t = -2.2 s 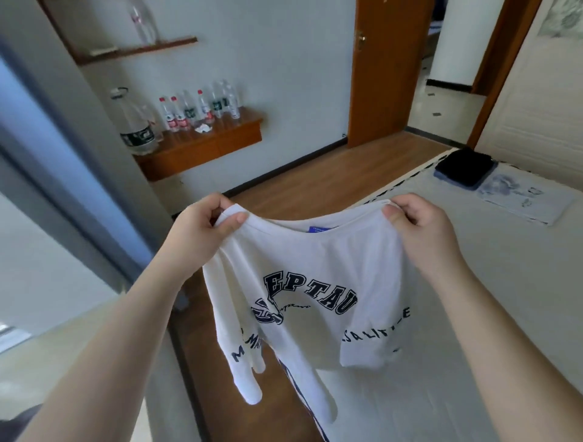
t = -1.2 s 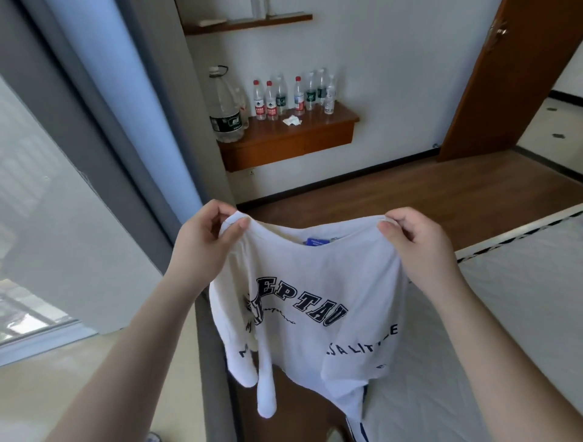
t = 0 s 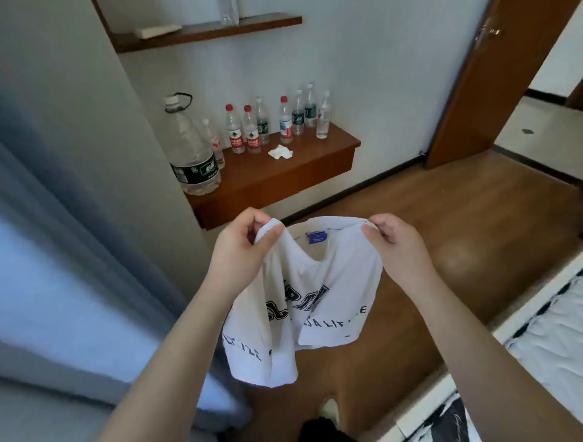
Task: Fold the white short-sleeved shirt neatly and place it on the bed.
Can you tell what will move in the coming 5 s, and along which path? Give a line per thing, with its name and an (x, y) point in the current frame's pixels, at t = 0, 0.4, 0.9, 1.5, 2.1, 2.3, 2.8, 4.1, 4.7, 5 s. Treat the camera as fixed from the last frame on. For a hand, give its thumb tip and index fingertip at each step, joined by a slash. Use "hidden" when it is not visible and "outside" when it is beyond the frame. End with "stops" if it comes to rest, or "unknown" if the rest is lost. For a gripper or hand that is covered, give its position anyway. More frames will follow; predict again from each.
white T-shirt with black lettering: (302, 296) (355, 208) (424, 154) (510, 145) outside outside outside outside outside outside
left hand: (279, 226)/(273, 231) (344, 154)/(339, 157) (423, 108)/(420, 112) (545, 94)/(543, 94) outside outside outside outside outside outside
right hand: (364, 226)/(362, 226) (399, 161)/(398, 163) (480, 129)/(480, 131) outside outside outside outside outside outside outside

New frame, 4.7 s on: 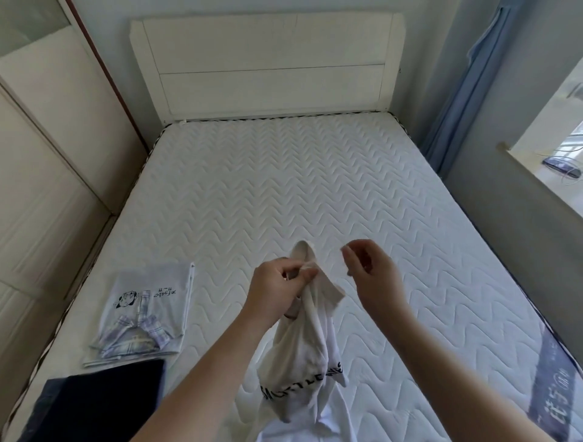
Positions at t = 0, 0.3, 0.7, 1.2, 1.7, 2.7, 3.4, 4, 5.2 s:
white T-shirt with black lettering: (305, 355) (314, 353) (319, 341) (332, 326) (307, 365) outside (333, 414) (304, 342) (315, 324)
left hand: (316, 267)/(315, 268) (320, 253)/(319, 260) (317, 258)/(318, 233) (262, 241)/(263, 243) (254, 262)/(248, 274) outside/(351, 366) (260, 285)/(246, 299) (257, 256)/(256, 262) (288, 306)/(289, 304)
right hand: (343, 249)/(342, 253) (320, 282)/(317, 276) (337, 272)/(338, 277) (398, 254)/(391, 251) (411, 283)/(414, 282) outside (396, 276)/(393, 281) (355, 250)/(352, 254) (344, 296)/(339, 294)

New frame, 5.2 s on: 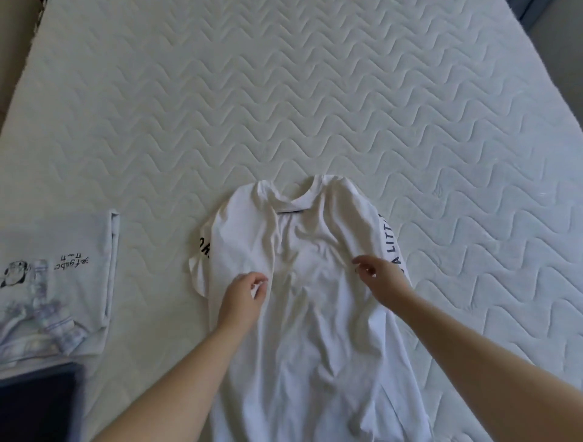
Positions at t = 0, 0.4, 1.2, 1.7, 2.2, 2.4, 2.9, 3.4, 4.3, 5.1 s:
white T-shirt with black lettering: (308, 314) (306, 327) (301, 333) (297, 353) (299, 363) (297, 361) (303, 355) (308, 367) (303, 384) (306, 385)
left hand: (263, 286)/(265, 282) outside/(310, 411) outside outside outside outside outside outside outside outside
right hand: (359, 268)/(351, 263) (359, 432)/(350, 387) outside/(397, 439) outside outside outside outside outside outside outside

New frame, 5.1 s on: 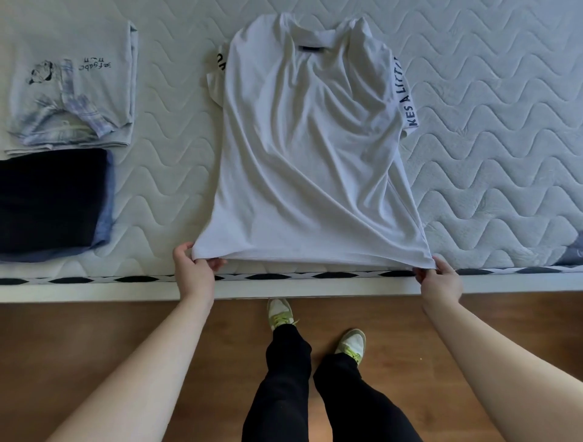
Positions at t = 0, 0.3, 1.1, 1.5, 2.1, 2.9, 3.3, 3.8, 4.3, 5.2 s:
white T-shirt with black lettering: (312, 150) (312, 151) (322, 154) (321, 158) (320, 157) (377, 160) outside outside outside hidden
left hand: (197, 259)/(196, 243) (194, 268)/(196, 247) (171, 251)/(177, 234) (200, 242)/(196, 233) (166, 261)/(169, 237) (123, 70)/(171, 57) unknown
right hand: (428, 268)/(425, 256) (436, 267)/(425, 261) (458, 268)/(445, 266) (457, 280)/(452, 257) (475, 284)/(460, 260) outside unknown

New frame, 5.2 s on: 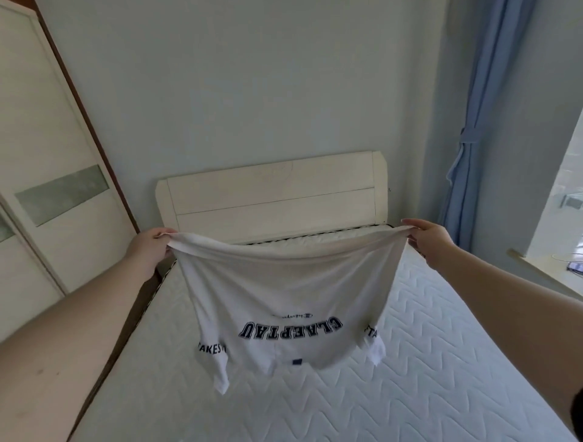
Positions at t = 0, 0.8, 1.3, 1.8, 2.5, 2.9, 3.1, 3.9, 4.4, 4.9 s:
white T-shirt with black lettering: (290, 301) outside outside outside outside outside outside outside outside outside
left hand: (166, 240)/(176, 234) outside outside outside outside outside outside outside outside outside
right hand: (412, 233)/(401, 223) outside outside outside outside outside outside outside outside outside

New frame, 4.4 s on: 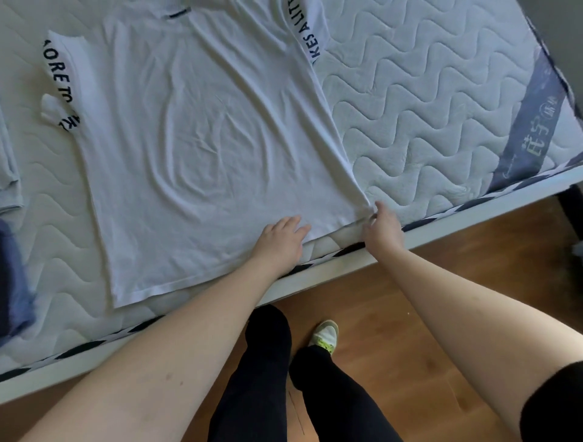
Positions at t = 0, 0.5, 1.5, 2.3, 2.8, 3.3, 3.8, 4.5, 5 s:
white T-shirt with black lettering: (214, 141) (220, 138) (212, 126) (227, 117) (227, 109) (222, 122) (238, 96) (255, 111) (261, 107)
left hand: (298, 241)/(307, 219) (317, 239)/(328, 215) (288, 115)/(294, 101) (315, 60)/(304, 43) (287, 4)/(270, 33) (266, 26)/(265, 32) outside (324, 27)/(321, 17) (329, 2)/outside
right hand: (374, 220)/(378, 202) (384, 219)/(380, 218) (358, 121)/(356, 113) (314, 31)/(315, 35) (315, 50)/(301, 41) (293, 46)/(305, 56) (331, 38)/(340, 37) (341, 66)/(350, 67) (359, 65)/(364, 60)

